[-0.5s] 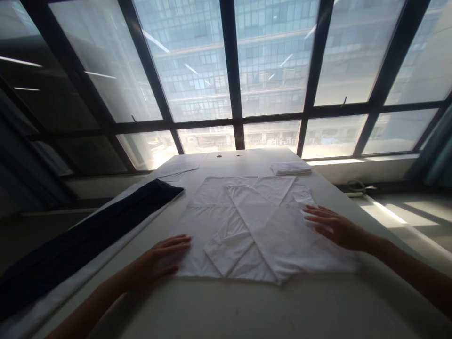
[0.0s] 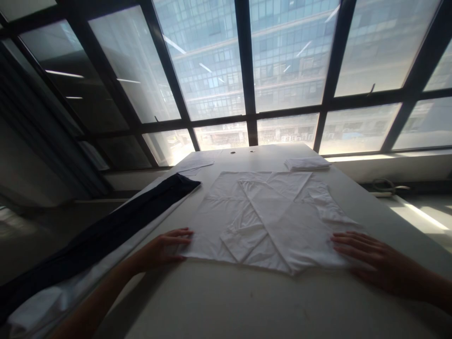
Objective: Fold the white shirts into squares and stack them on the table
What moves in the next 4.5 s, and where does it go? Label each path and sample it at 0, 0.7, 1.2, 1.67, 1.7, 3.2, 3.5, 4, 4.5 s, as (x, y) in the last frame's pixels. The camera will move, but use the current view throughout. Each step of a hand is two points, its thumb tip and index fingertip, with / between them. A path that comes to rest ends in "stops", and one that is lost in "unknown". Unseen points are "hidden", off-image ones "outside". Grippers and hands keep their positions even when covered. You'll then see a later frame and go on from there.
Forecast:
white shirt: (266, 216) (267, 205) (265, 198) stops
left hand: (183, 258)/(193, 243) (187, 217)/(188, 218) (207, 198)/(204, 204) (209, 199)/(206, 202) (209, 198)/(206, 201) (256, 227)/(260, 211) (255, 226)/(257, 211) (232, 208)/(233, 200) (251, 208)/(253, 198)
right hand: (354, 270)/(333, 251) (351, 235)/(348, 234) (328, 207)/(328, 207) (325, 207)/(326, 207) (326, 206)/(327, 206) (325, 208)/(324, 208) (325, 208)/(324, 208) (325, 207)/(324, 206) (326, 204)/(327, 201)

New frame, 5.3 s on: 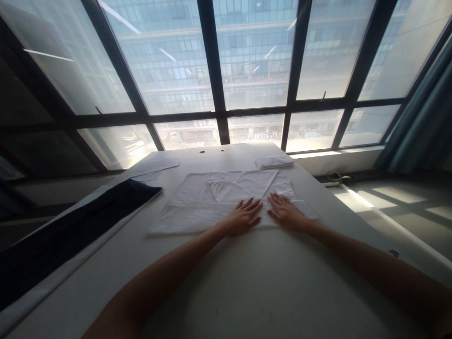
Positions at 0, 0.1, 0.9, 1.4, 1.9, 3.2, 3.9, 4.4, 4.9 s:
white shirt: (234, 202) (234, 202) (233, 202) (234, 203) (234, 202) (236, 201) (234, 211) stops
left hand: (261, 218)/(264, 203) (259, 217)/(260, 201) (172, 209)/(169, 207) (167, 209)/(165, 211) (169, 206)/(165, 210) (175, 213)/(176, 204) (169, 227)/(170, 221) (168, 223)/(163, 224) (165, 218)/(163, 222)
right hand: (267, 211)/(265, 197) (268, 211)/(266, 197) (282, 202)/(279, 198) (290, 206)/(295, 207) (288, 200)/(293, 201) (253, 233)/(243, 217) (268, 227)/(259, 220) (283, 205)/(286, 208) (284, 205)/(288, 207)

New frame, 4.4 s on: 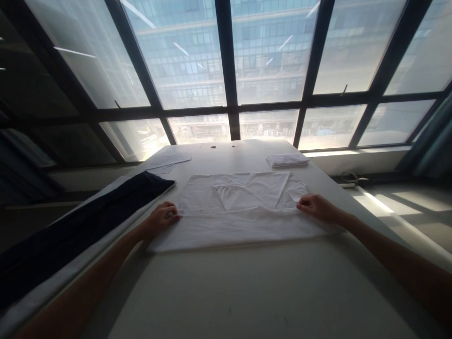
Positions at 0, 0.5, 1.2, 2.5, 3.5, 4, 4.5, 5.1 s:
white shirt: (243, 209) (243, 207) (246, 206) (246, 206) (242, 220) (245, 218) (247, 222) (244, 220)
left hand: (181, 216)/(176, 217) (179, 212)/(176, 215) (224, 221)/(229, 207) (186, 221)/(188, 208) (171, 232)/(167, 216) (198, 185)/(195, 179) (198, 185)/(194, 182) (184, 179)/(181, 179)
right hand: (298, 206)/(300, 209) (299, 206)/(302, 208) (268, 217)/(259, 208) (310, 220)/(308, 202) (302, 235)/(289, 216) (286, 175)/(284, 174) (280, 182)/(282, 181) (286, 175)/(288, 177)

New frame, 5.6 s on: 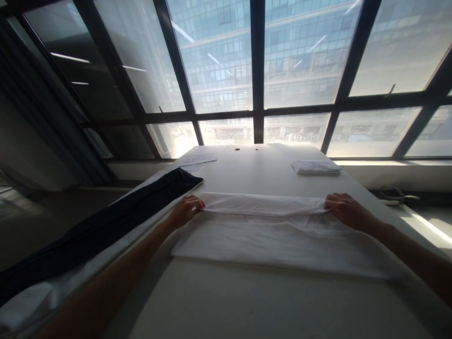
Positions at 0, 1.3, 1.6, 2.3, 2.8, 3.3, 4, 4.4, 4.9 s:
left hand: (205, 207)/(202, 210) (200, 216)/(204, 219) (202, 215)/(203, 217) (216, 202)/(219, 198) (270, 208)/(274, 197) (234, 203)/(234, 194) (239, 214)/(241, 196) (234, 224)/(244, 210) (212, 213)/(212, 217)
right hand: (329, 208)/(327, 212) (330, 211)/(330, 216) (332, 211)/(330, 214) (328, 202)/(318, 201) (266, 201)/(260, 191) (269, 205)/(270, 194) (272, 209)/(266, 198) (292, 221)/(281, 209) (312, 207)/(310, 211)

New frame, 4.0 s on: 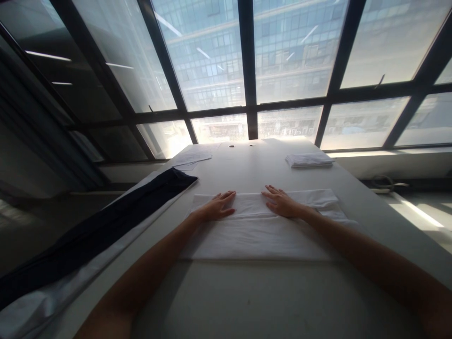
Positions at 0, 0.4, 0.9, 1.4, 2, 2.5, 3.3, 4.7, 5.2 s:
left hand: (235, 211)/(237, 193) (230, 221)/(239, 207) (208, 212)/(208, 215) (206, 174)/(207, 175) (237, 190)/(232, 190) (239, 201)/(248, 197) (227, 204)/(234, 197) (198, 196)/(202, 196) (197, 217)/(207, 218)
right hand: (267, 204)/(262, 194) (287, 215)/(276, 204) (306, 200)/(304, 204) (296, 176)/(296, 176) (292, 180)/(290, 179) (282, 182)/(277, 175) (264, 185)/(260, 180) (321, 186)/(322, 191) (327, 201)/(324, 206)

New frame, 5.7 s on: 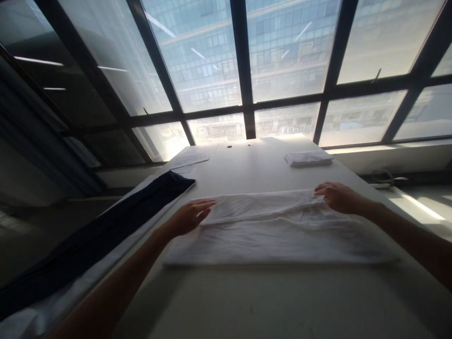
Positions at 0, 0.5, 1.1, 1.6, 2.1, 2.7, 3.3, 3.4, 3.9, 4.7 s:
white shirt: (263, 224) (262, 223) (262, 223) (266, 223) (266, 217) (260, 215) stops
left hand: (212, 212)/(219, 205) (255, 209)/(257, 195) (205, 208)/(206, 199) (227, 230)/(231, 214) (239, 221)/(240, 207) (269, 206)/(271, 197) (271, 207)/(276, 201) (272, 207)/(276, 202) (270, 200)/(272, 204) (277, 213)/(281, 201)

